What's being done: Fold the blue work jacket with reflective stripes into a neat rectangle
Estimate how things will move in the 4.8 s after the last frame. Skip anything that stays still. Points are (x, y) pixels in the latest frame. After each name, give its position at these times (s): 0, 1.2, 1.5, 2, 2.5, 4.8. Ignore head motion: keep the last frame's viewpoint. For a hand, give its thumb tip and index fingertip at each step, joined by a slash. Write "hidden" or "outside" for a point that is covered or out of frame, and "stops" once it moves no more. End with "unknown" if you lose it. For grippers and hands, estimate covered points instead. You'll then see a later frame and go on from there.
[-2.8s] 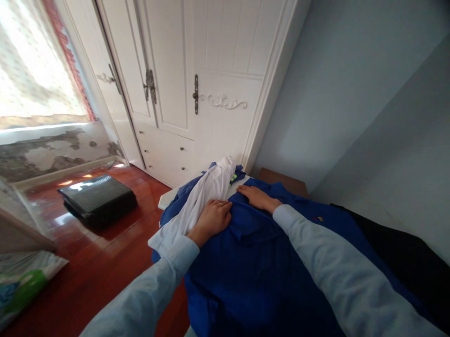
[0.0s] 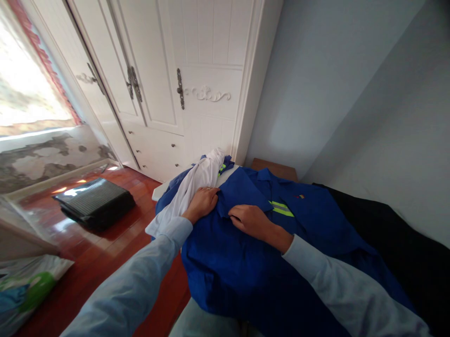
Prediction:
blue work jacket with reflective stripes: (267, 248) (283, 255) (283, 255) (283, 255) (277, 253) hidden
left hand: (216, 195)/(221, 190) (220, 197)/(224, 193) (229, 204)/(229, 197) (200, 274)/(191, 264) (195, 274)/(190, 278) unknown
right hand: (232, 219)/(230, 220) (289, 295)/(278, 282) outside/(276, 324) outside outside unknown

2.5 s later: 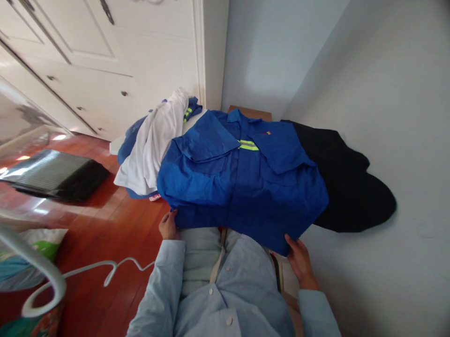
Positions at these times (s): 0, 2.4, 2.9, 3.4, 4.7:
blue work jacket with reflective stripes: (239, 178) hidden (264, 146) (254, 154) (243, 142)

